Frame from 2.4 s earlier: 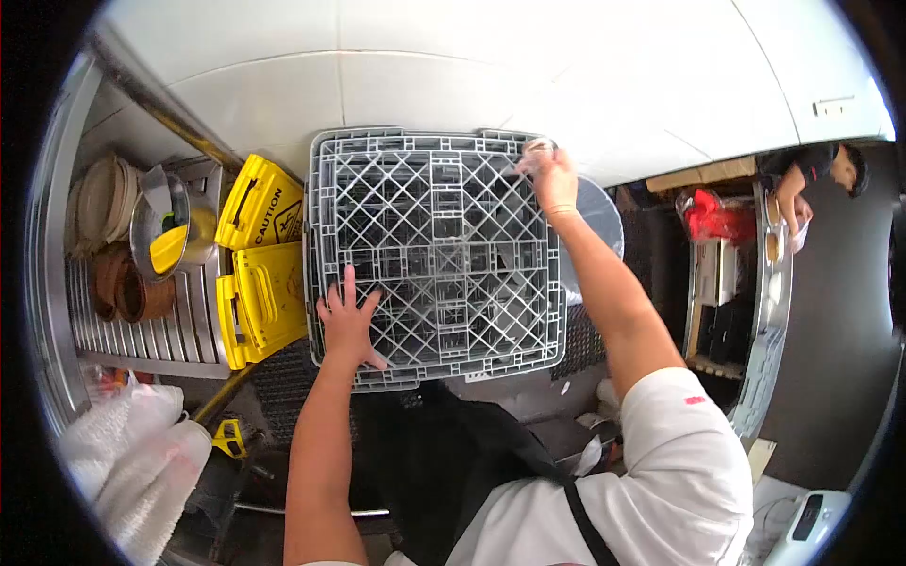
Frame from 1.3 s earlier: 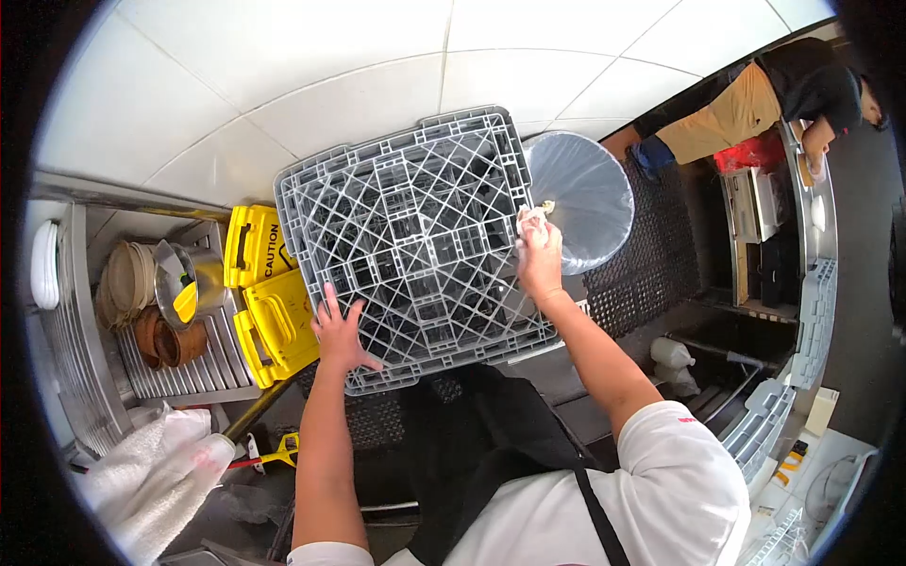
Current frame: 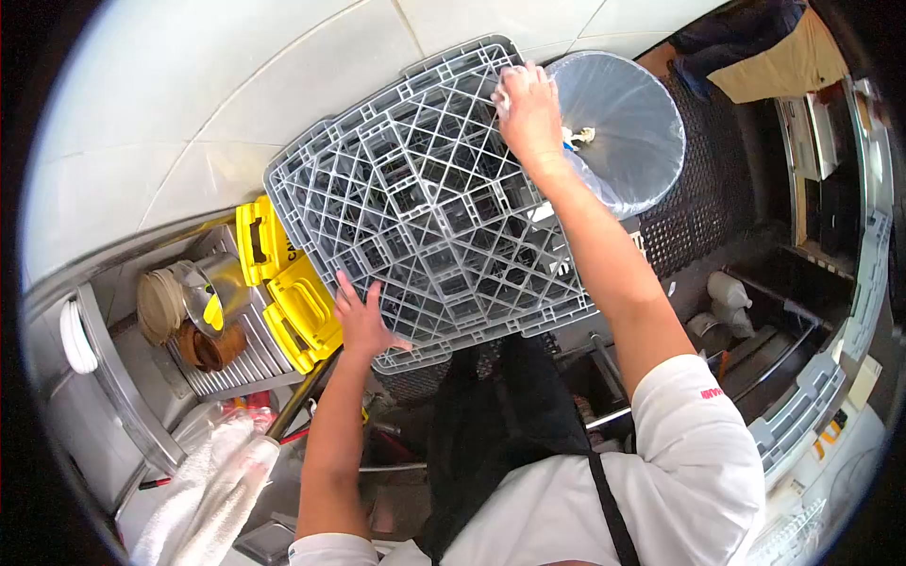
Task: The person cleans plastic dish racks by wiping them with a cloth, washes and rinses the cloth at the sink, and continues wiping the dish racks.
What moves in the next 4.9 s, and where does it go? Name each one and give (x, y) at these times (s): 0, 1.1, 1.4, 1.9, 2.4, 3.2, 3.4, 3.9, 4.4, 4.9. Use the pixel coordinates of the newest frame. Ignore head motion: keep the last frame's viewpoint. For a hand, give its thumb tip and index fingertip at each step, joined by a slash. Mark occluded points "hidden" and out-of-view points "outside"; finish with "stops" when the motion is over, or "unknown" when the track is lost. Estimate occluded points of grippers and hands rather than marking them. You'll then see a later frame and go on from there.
small crumpled pinkish-white cloth: (507, 93) (422, 272) (435, 271) (421, 297) (415, 310) (427, 297) (420, 301) (410, 309) (410, 311) (407, 327)
right hand: (494, 95)/(503, 71) (414, 276)/(421, 260) (427, 274)/(431, 266) (417, 302)/(418, 299) (408, 315)/(419, 310) (423, 310)/(431, 299) (411, 292)/(419, 289) (403, 298)/(413, 288) (399, 302)/(409, 290) (405, 342)/(405, 320)

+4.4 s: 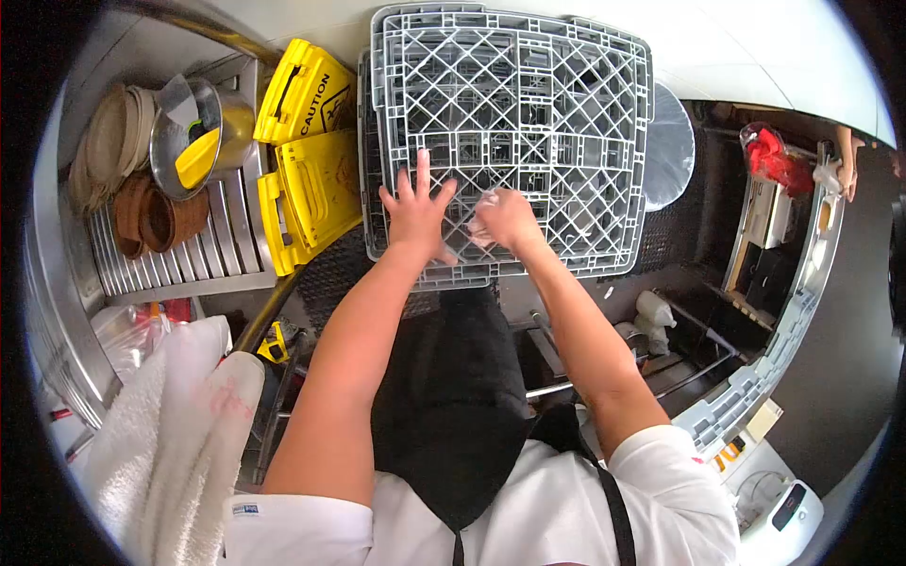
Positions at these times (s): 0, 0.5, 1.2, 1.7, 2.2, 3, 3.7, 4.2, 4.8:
small crumpled pinkish-white cloth: (483, 221) (476, 236) (477, 232) (476, 239) (467, 246) (482, 259) (479, 266) (477, 268) (482, 274)
right hand: (479, 207)/(485, 200) (470, 252)/(473, 229) (475, 232)/(478, 225) (470, 258)/(478, 226) (462, 248)/(466, 253) (474, 276)/(477, 259) (473, 276)/(479, 274) (469, 255)/(465, 258) (476, 264)/(473, 268)

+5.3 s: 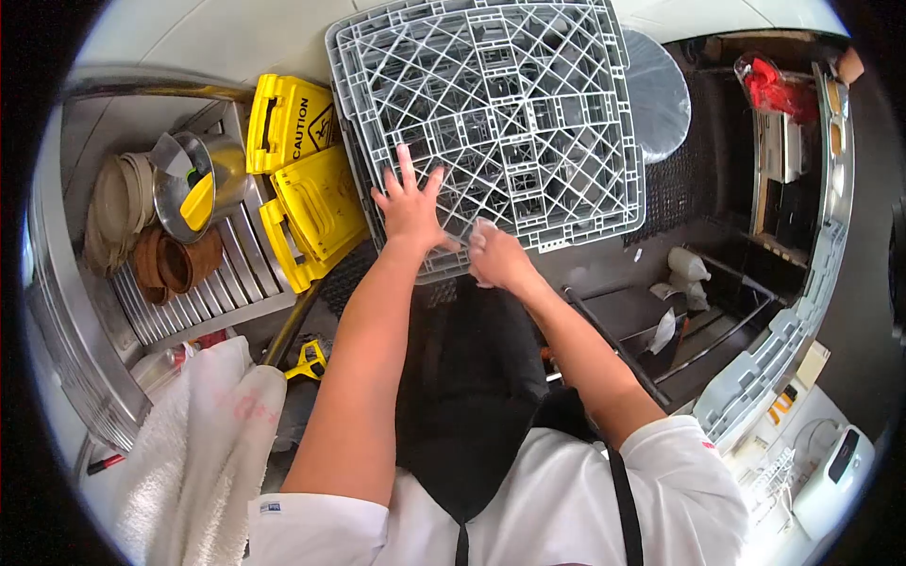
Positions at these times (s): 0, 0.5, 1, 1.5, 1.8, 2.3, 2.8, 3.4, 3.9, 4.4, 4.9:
small crumpled pinkish-white cloth: (481, 241) (474, 246) (475, 250) (493, 254) (490, 253) (495, 255) (455, 239) (448, 216) (456, 206) (489, 204) (459, 226)
left hand: (449, 249)/(436, 167) (448, 243)/(437, 166) (446, 244)/(436, 169) (453, 247)/(437, 167) (451, 246)/(437, 166) (453, 247)/(437, 166) (448, 233)/(441, 160) (440, 242)/(385, 177) (440, 252)/(389, 178) (438, 255)/(392, 192) (459, 239)/(430, 203)
right hand: (474, 246)/(478, 232) (464, 227)/(465, 237) (469, 237)/(469, 240) (484, 246)/(486, 255) (488, 248)/(489, 246) (482, 243)/(483, 250) (449, 233)/(455, 227) (446, 226)/(453, 202) (444, 208)/(457, 192) (491, 195)/(493, 189) (467, 231)/(466, 226)

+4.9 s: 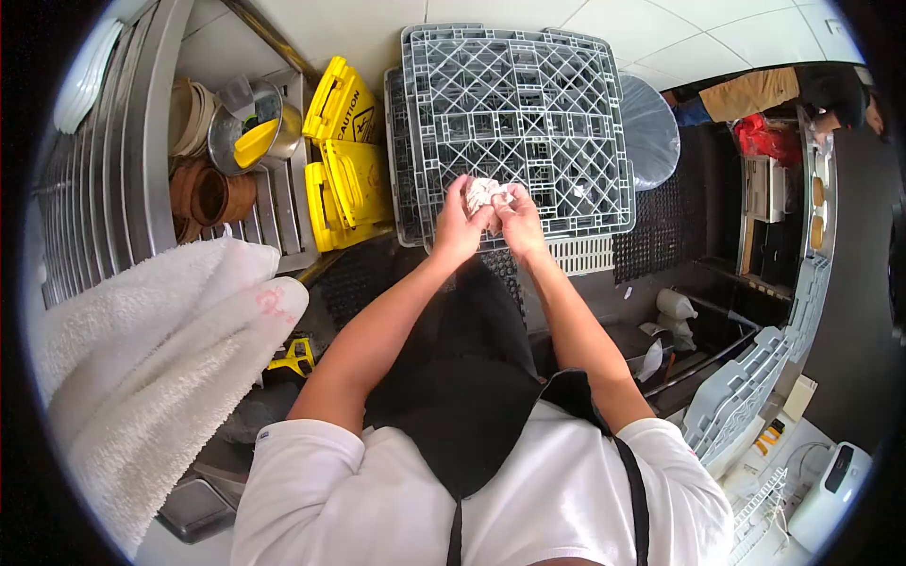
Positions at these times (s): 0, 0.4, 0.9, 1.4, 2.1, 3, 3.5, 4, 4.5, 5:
small crumpled pinkish-white cloth: (487, 195) (506, 187) (523, 184) (515, 192) (534, 194) (463, 220) (461, 217) (456, 211) (455, 207) (466, 200)
left hand: (485, 206)/(465, 176) (493, 179)/(485, 161) (522, 173)/(528, 172) (517, 151)/(518, 157) (468, 206)/(434, 145) (442, 226)/(446, 157) (438, 225)/(446, 157) (435, 217)/(445, 156) (435, 222)/(443, 154) (449, 233)/(445, 155)
right hand: (493, 198)/(493, 195) (543, 182)/(545, 176) (558, 178)/(575, 152) (527, 200)/(524, 188) (524, 192)/(527, 177) (453, 232)/(458, 226) (453, 226)/(456, 218) (444, 208)/(444, 197) (441, 202)/(439, 196) (457, 200)/(456, 193)

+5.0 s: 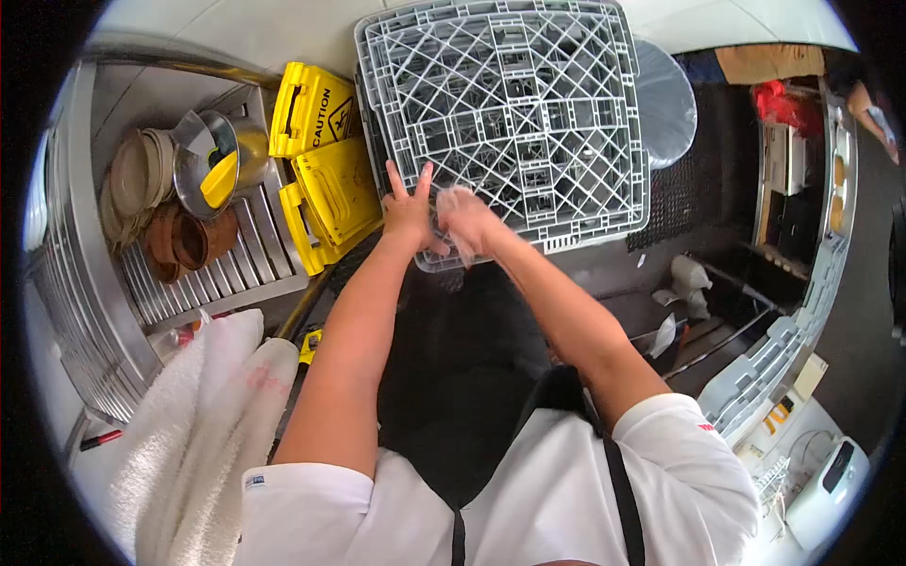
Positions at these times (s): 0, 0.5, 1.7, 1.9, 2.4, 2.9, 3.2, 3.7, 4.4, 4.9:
small crumpled pinkish-white cloth: (454, 215) (448, 207) (438, 215) (439, 224) (434, 218) (439, 229) (449, 260) (439, 250) (435, 245) (452, 253)
left hand: (440, 250)/(427, 163) (439, 251)/(428, 162) (425, 227)/(426, 159) (438, 242)/(417, 158) (430, 234)/(414, 159) (435, 241)/(409, 158) (432, 253)/(412, 158) (414, 234)/(422, 159) (419, 240)/(426, 160) (425, 253)/(428, 161)
right hand: (443, 218)/(444, 206) (437, 212)/(445, 206) (429, 230)/(436, 217) (432, 231)/(437, 219) (426, 225)/(429, 222) (437, 237)/(434, 224) (447, 283)/(448, 266) (426, 253)/(426, 245) (424, 248)/(424, 245) (452, 271)/(451, 265)

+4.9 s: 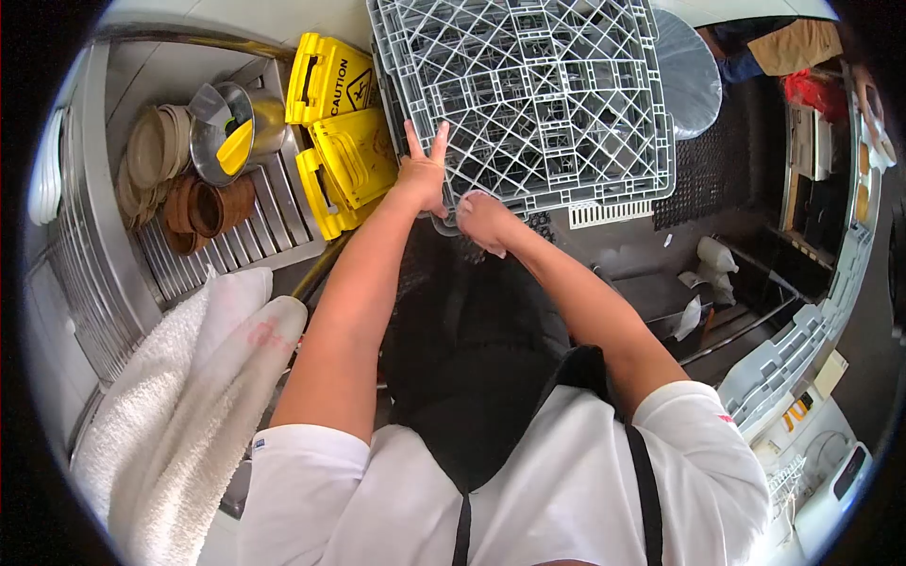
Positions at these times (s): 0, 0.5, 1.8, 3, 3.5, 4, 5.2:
small crumpled pinkish-white cloth: (471, 216) (467, 215) (474, 212) (520, 206) (541, 200) (531, 180) (507, 140)
right hand: (471, 235)/(470, 229) (458, 228)/(457, 217) (470, 233)/(473, 210) (519, 224)/(522, 204) (538, 208)/(540, 202) (526, 190)/(526, 186) (496, 144)/(493, 142)

